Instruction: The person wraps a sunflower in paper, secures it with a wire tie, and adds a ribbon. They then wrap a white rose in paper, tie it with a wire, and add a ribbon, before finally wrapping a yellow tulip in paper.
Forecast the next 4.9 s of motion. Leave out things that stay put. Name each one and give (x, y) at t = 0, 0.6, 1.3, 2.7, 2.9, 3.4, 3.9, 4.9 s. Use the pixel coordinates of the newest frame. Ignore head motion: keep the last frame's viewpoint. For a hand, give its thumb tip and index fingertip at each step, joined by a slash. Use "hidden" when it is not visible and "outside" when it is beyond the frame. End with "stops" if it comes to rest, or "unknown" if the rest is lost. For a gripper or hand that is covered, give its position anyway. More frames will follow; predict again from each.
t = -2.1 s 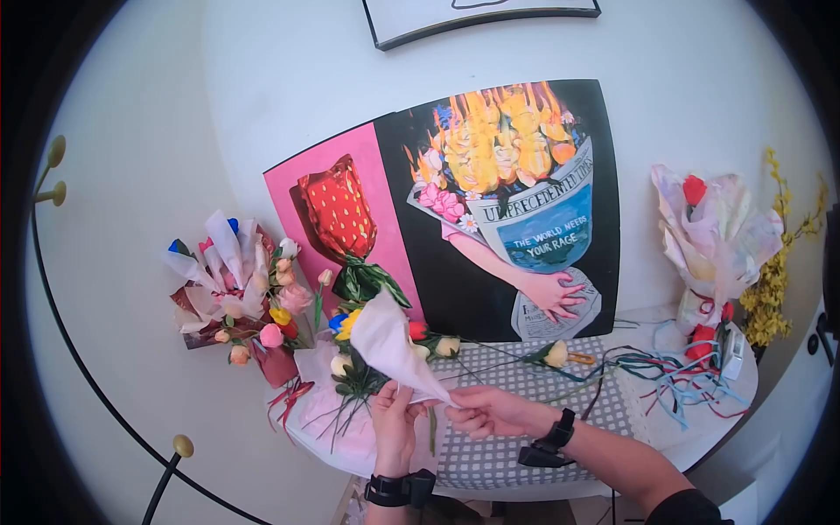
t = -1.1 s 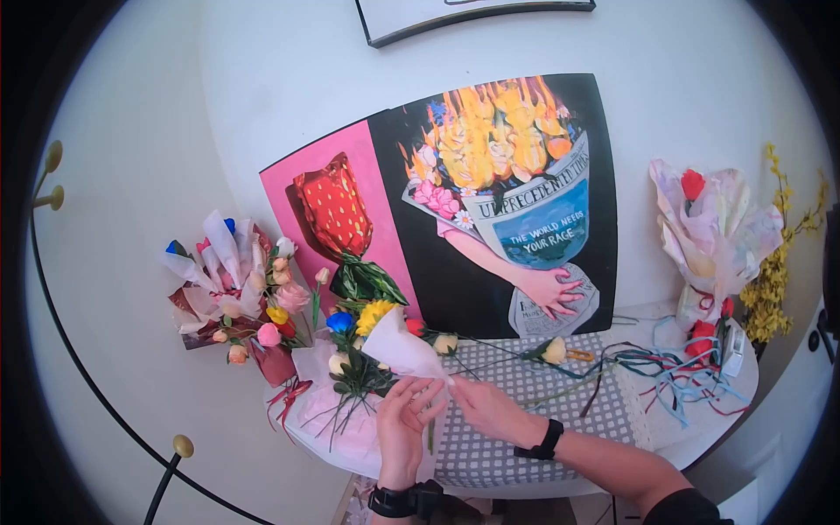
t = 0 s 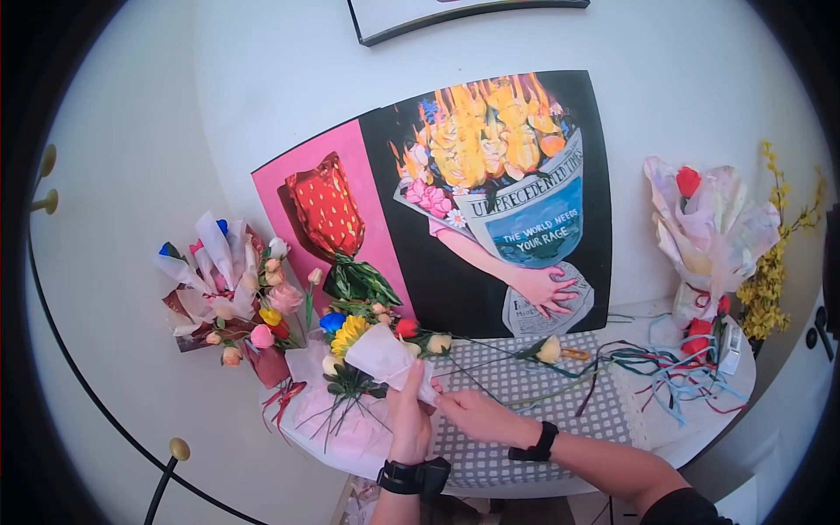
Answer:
yellow sunflower: (349, 337) (389, 310) (436, 279) (421, 291) (431, 289) (431, 285) (398, 313) (416, 339)
pale pink wrapping paper: (388, 360) (409, 350) (439, 330) (428, 347) (431, 343) (430, 342) (420, 346) (442, 370)
left hand: (415, 361)/(417, 363) (430, 367)/(433, 362) (444, 400)/(458, 411) (422, 412)/(435, 428) (425, 414)/(437, 429) (442, 420)/(448, 430) (426, 375)/(428, 360) (449, 401)/(459, 391)
right hand: (438, 398)/(446, 414) (438, 390)/(432, 393) (452, 373)/(457, 374) (461, 359)/(455, 366) (459, 362)/(450, 366) (458, 363)/(450, 367) (445, 388)/(451, 384) (493, 327)/(494, 323)

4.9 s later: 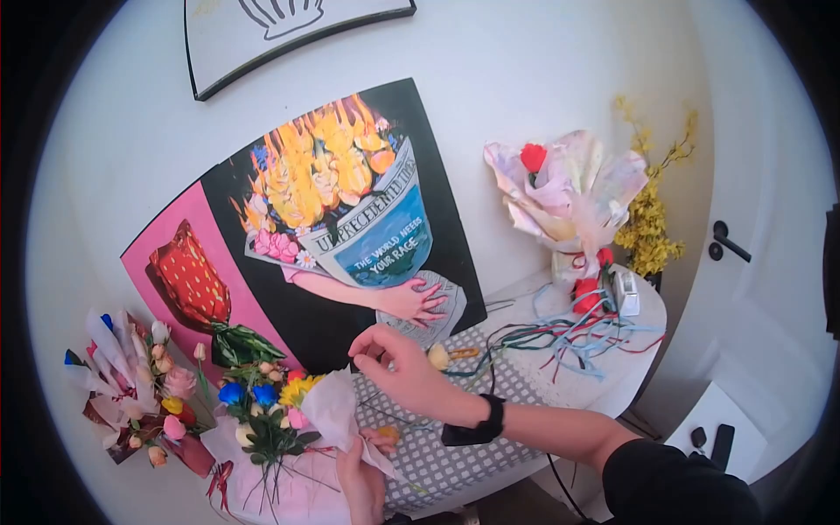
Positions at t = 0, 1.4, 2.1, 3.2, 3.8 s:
right hand: (359, 359)/(359, 354) (632, 301)/(634, 299) (633, 299)/(633, 294) (630, 294)/(632, 291) (635, 283)/(636, 279)

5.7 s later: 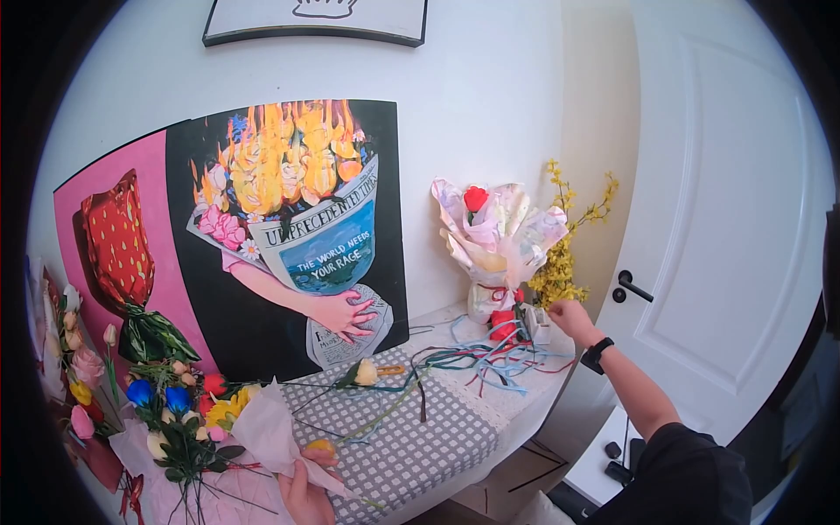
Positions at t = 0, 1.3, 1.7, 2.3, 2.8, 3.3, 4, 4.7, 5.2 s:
yellow sunflower: (230, 408) (228, 409) (229, 407) (232, 406) (232, 405) (230, 408) (231, 409) (235, 408) (249, 404)
pale pink wrapping paper: (269, 432) (268, 432) (267, 431) (268, 431) (270, 430) (268, 432) (271, 433) (278, 436) (286, 433)
left hand: (292, 458)/(301, 448) (291, 459)/(300, 446) (294, 459)/(307, 447) (292, 459)/(308, 447) (294, 459)/(310, 446) (292, 459)/(305, 446) (294, 460)/(301, 447) (304, 461)/(301, 450) (315, 460)/(318, 451)
right hand: (549, 315)/(551, 316) (544, 312)/(552, 314) (548, 313)/(551, 316) (550, 329)/(546, 335) (553, 328)/(547, 335) (550, 334)/(547, 339) (557, 336)/(555, 342) (377, 448)/(376, 444) (330, 468)/(333, 464)

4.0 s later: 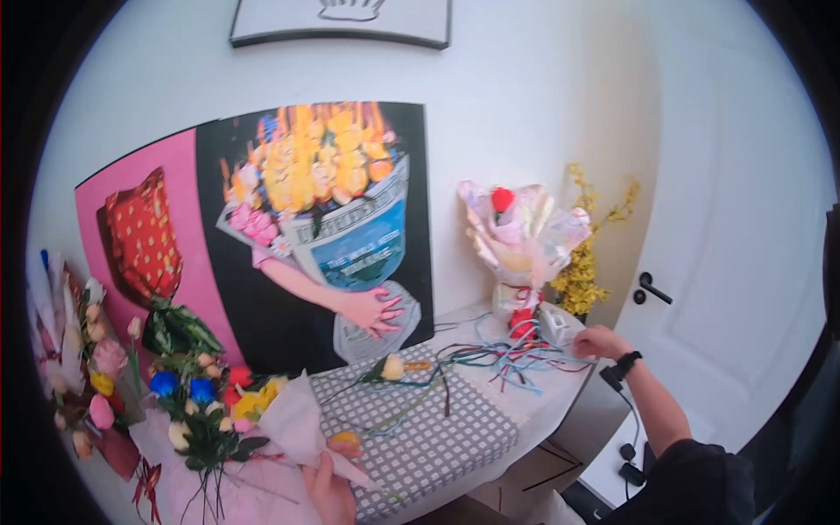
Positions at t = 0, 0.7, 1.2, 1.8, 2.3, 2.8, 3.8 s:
yellow sunflower: (260, 400) (264, 399) (278, 396) stops
pale pink wrapping paper: (298, 424) (305, 427) (313, 424) (312, 426) (316, 425) stops
left hand: (320, 450)/(327, 437) (330, 452)/(327, 441) (341, 450)/(343, 442) (331, 458)/(338, 440) (342, 457)/(338, 449) (342, 457)/(339, 458) (341, 457)/(343, 443)
right hand: (578, 336)/(576, 341) (405, 439)/(403, 435) (357, 458)/(359, 454) (356, 457)/(357, 454) (364, 465)/(358, 461) stops

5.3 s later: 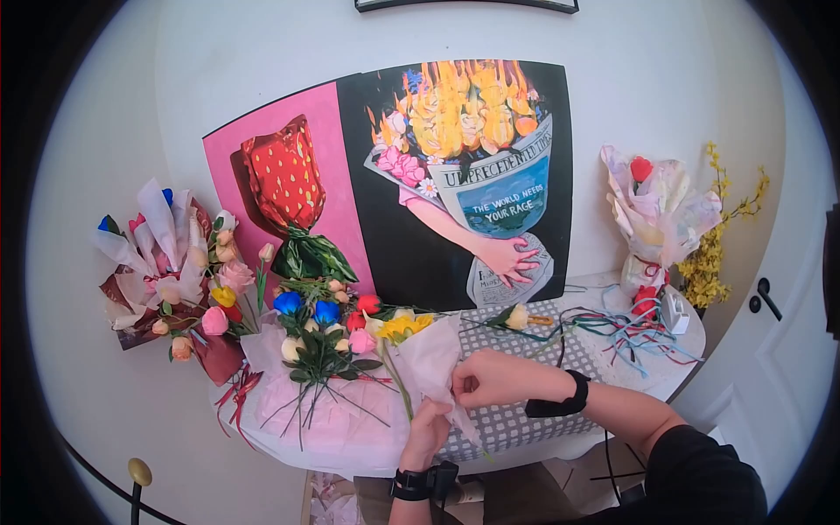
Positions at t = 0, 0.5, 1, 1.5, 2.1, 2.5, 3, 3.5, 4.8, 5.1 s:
yellow sunflower: (404, 327) (401, 328) (395, 330) (390, 331) (386, 332) (380, 336) (382, 331) (389, 327) (411, 306) (412, 309)
left hand: (442, 403)/(457, 384) (447, 394)/(456, 380) (443, 391)/(454, 376) (443, 388)/(449, 375) (435, 391)/(447, 377) (431, 390)/(442, 378) (427, 390)/(439, 378) (439, 412)/(438, 380) (443, 421)/(434, 403) (425, 411)/(434, 418)
right hand: (462, 399)/(463, 394) (473, 399)/(473, 400) (460, 397)/(454, 399) (464, 388)/(453, 391) (470, 382)/(456, 390) (465, 405)/(448, 404) (461, 401)/(446, 401) (465, 392)/(446, 396) (469, 394)/(445, 398) (470, 399)/(446, 404)

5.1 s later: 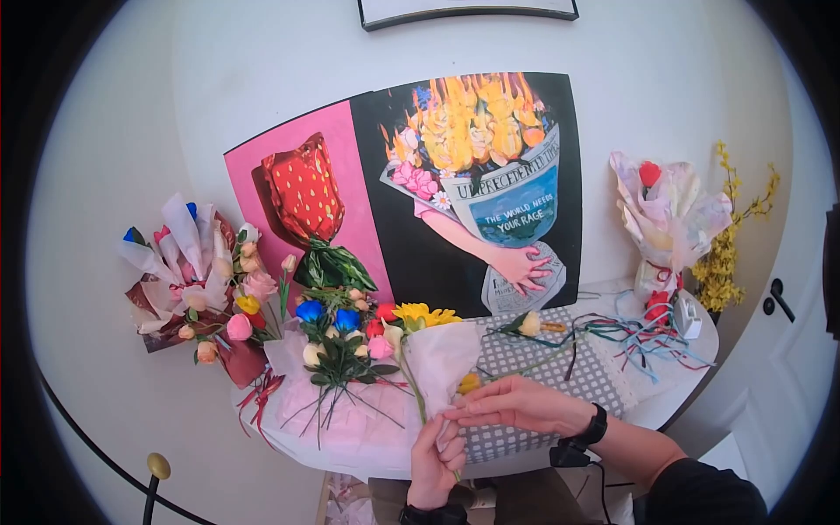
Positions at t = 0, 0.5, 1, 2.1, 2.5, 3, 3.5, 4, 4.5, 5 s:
yellow sunflower: (425, 316) (412, 321) (416, 319) (423, 316) (422, 313) (408, 323) (424, 321) (475, 286) (486, 238) (445, 227)
pale pink wrapping paper: (441, 364) (432, 368) (436, 369) (443, 365) (443, 365) (431, 378) (447, 374) (484, 344) (487, 292) (476, 270)
left hand: (436, 413)/(444, 419) (432, 412)/(437, 414) (440, 412)/(444, 419) (437, 411)/(463, 414) (436, 411)/(467, 393) (427, 420)/(433, 464) (442, 420)/(471, 415) (471, 417)/(488, 413) (465, 389)/(478, 392) (482, 296)/(473, 270)
right hand: (477, 401)/(455, 406) (472, 420)/(467, 415) (457, 424)/(460, 417) (464, 419)/(473, 410) (468, 425)/(468, 418) (462, 429)/(459, 432) (464, 426)/(466, 415) (483, 398)/(477, 397) (469, 342)/(454, 350) (482, 295)/(479, 292)

